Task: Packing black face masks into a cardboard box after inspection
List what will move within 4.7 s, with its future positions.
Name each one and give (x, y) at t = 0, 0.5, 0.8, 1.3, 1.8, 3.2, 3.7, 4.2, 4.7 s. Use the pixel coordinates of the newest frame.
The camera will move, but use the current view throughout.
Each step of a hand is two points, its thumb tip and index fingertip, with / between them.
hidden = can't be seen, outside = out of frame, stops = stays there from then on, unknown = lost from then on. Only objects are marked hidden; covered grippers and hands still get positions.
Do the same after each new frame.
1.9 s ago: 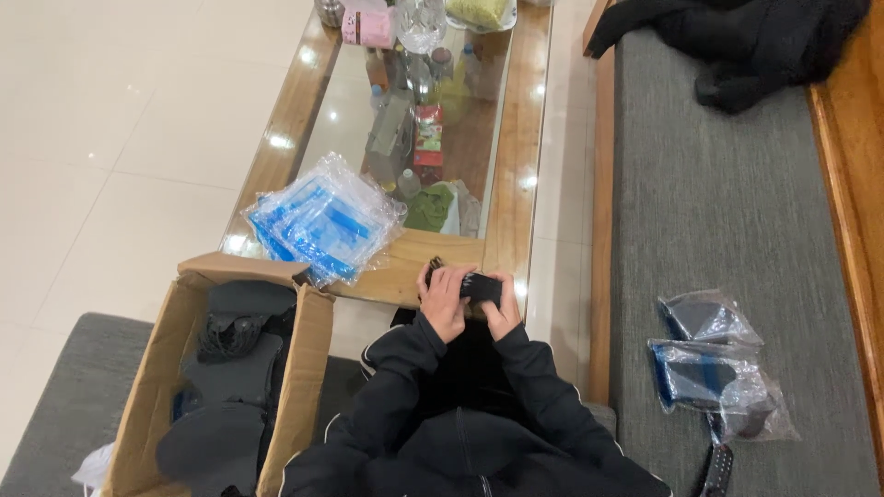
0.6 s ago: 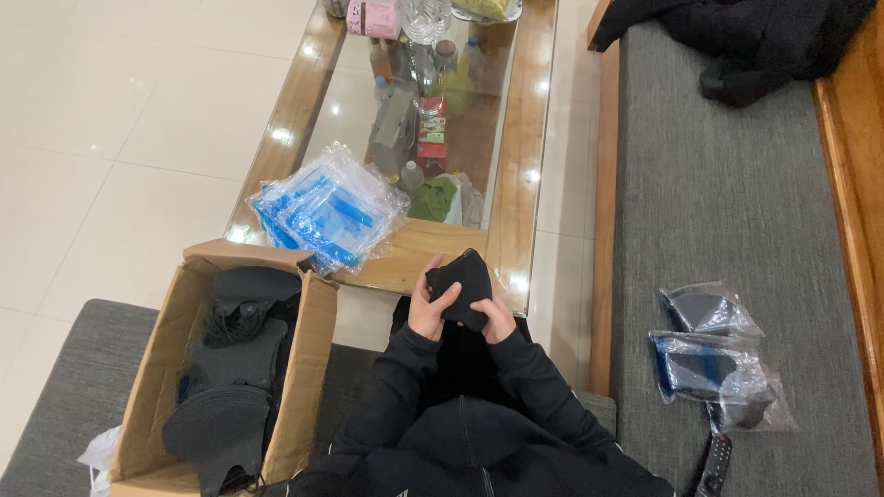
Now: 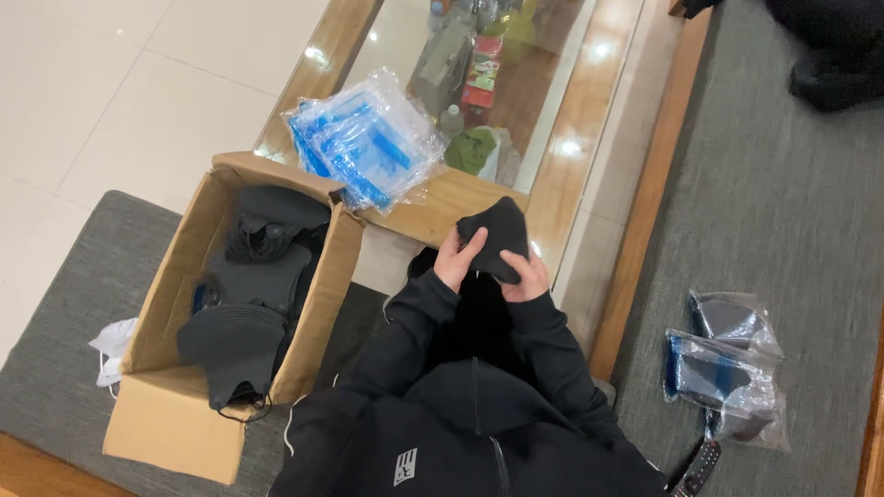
stack of black face masks: (495, 239) (528, 230) stops
clear plastic bag with blue print: hidden hidden hidden hidden hidden (383, 147) (384, 145) (410, 181) (406, 177)
left hand: (486, 230)/(479, 216) (414, 193)/(406, 171) (406, 183)/(407, 179) (414, 191)/(410, 186) (423, 194)/(406, 170) (400, 190)/(396, 183) (392, 197)/(391, 166) (434, 204)/(427, 201) (419, 194)/(415, 190)
right hand: (500, 249)/(511, 233) (530, 238)/(539, 233) (530, 237)/(539, 233) (530, 237)/(539, 232) stops

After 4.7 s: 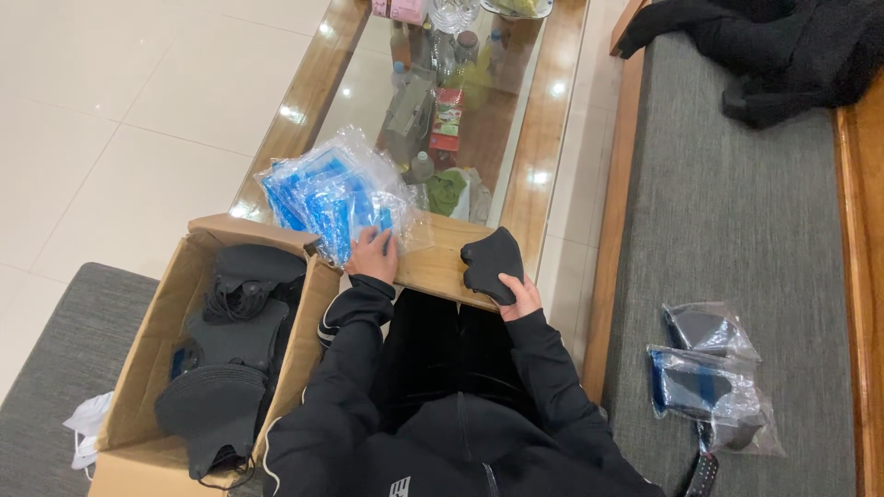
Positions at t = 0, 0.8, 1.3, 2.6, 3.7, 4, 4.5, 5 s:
stack of black face masks: (493, 264) (511, 260) (502, 260) (485, 266) (477, 270) (480, 269) (460, 293) (474, 274)
clear plastic bag with blue print: (378, 221) (425, 250) (427, 245) (452, 240) (460, 260) (476, 264) (460, 289) (477, 270)
left hand: (392, 236)/(388, 232) (442, 266)/(440, 261) (445, 262)/(444, 266) (463, 263)/(464, 263) (464, 269)/(453, 249) (460, 278)/(459, 266) (448, 282)/(447, 269) (451, 279)/(434, 242)
right hand: (497, 272)/(504, 262) (517, 267)/(525, 261) (506, 268)/(515, 261) (480, 275)/(492, 262) (489, 283)/(495, 260) (493, 280)/(501, 255) (493, 274)/(497, 260) (476, 287)/(501, 248)

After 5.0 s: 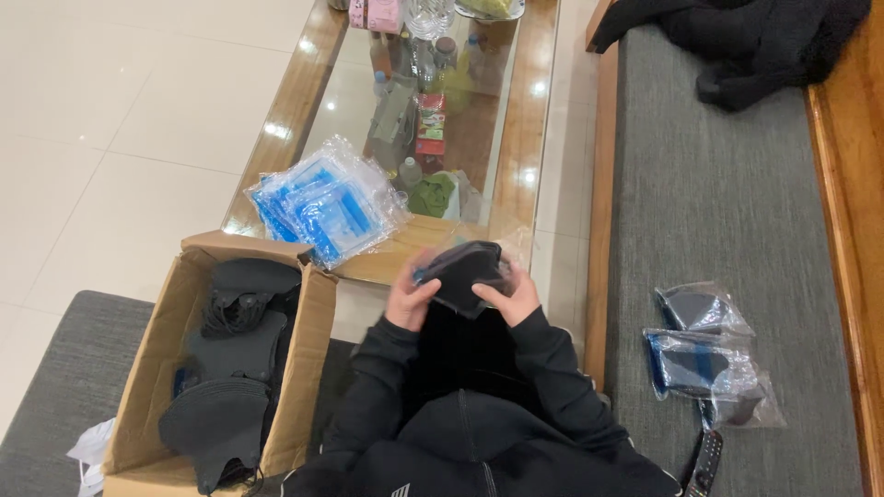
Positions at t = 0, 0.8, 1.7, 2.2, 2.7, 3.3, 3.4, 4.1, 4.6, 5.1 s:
stack of black face masks: (466, 275) (479, 274) (524, 264) (668, 366) (688, 412) (714, 400) stops
clear plastic bag with blue print: (468, 271) (480, 274) (527, 264) (680, 366) (699, 407) (713, 398) stops
left hand: (443, 281)/(425, 246) (471, 279)/(470, 247) (469, 283)/(457, 254) (469, 327)/(472, 319) (464, 334)/(470, 326) (458, 331)/(464, 325) (460, 330)/(464, 323) (467, 307)/(470, 296) (213, 327)/(214, 315) (204, 322)/(173, 308)
right hand: (469, 287)/(491, 247) (482, 289)/(496, 258) (544, 277)/(559, 263) (656, 373)/(675, 384) (705, 419)/(761, 451) (679, 381)/(706, 366) (683, 375)/(713, 359) (645, 285)/(671, 262) (501, 319)/(503, 289) (484, 326)/(482, 303)

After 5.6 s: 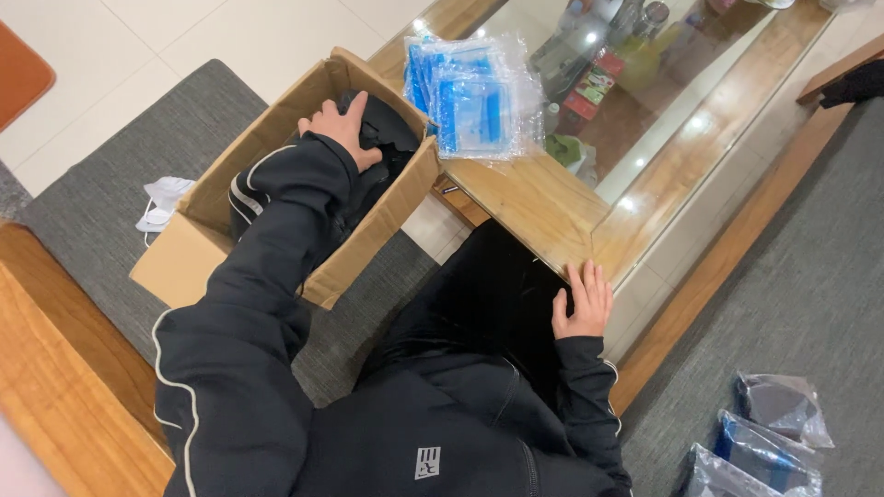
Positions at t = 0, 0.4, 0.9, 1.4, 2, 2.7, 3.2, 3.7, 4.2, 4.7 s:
stack of black face masks: (376, 124) (366, 112) (364, 120) (412, 83) (590, 239) (582, 246) (576, 245) (545, 247) (531, 250) (530, 250)
left hand: (380, 151)/(363, 93) (384, 119)/(353, 65) (373, 104)/(328, 76) (386, 96)/(359, 5) (563, 237)/(605, 192) (574, 251)/(604, 226) (562, 258)/(589, 220) (558, 266)/(542, 239) (536, 264)/(522, 243) (537, 272)/(530, 248)
right hand: (564, 290)/(570, 264) (567, 292)/(570, 266) (567, 295)/(569, 266) (567, 274)/(573, 260) (575, 265)/(605, 242) (584, 264)/(602, 247) (577, 263)/(593, 245) (561, 268)/(572, 253) (555, 278)/(585, 253) (556, 273)/(558, 267)

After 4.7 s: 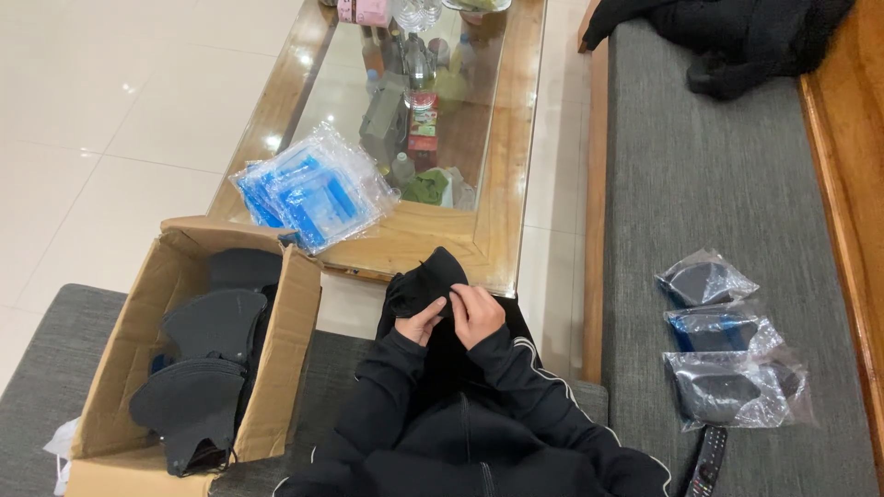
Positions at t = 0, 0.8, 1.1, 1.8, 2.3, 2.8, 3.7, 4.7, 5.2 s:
black face mask: hidden hidden hidden hidden hidden hidden (449, 270) (483, 247) (481, 247)
right hand: (452, 293)/(450, 286) (496, 261)/(500, 260) (499, 258)/(523, 242) (480, 272)/(486, 247) (449, 293)/(461, 257) (458, 288)/(463, 257) (458, 288)/(456, 281) (496, 260)/(513, 247) (488, 267)/(495, 254)

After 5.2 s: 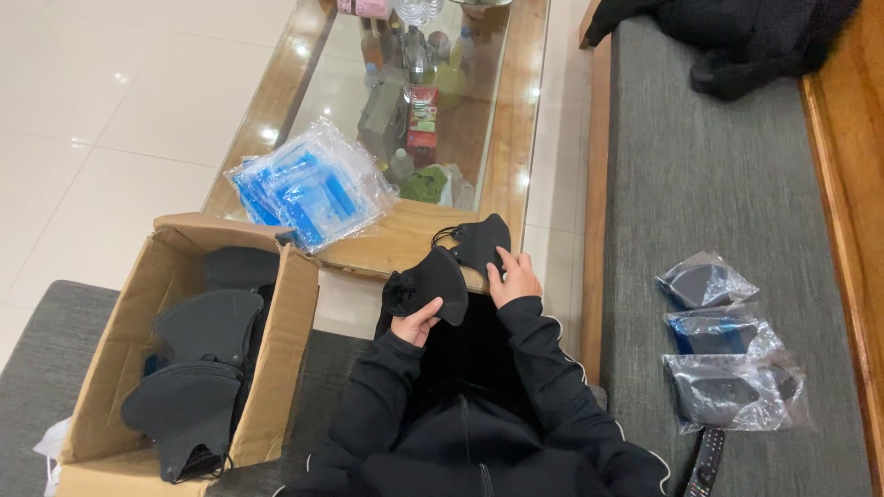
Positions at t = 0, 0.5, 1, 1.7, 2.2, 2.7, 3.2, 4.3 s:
black face mask: hidden hidden hidden (452, 273) (480, 245) stops
right hand: (490, 263)/(497, 250) (455, 284)/(461, 255) (451, 288)/(453, 285) (467, 275)/(473, 267) (492, 259)/(507, 248) (489, 259)/(500, 244) (449, 289)/(455, 262) (451, 289)/(456, 274)

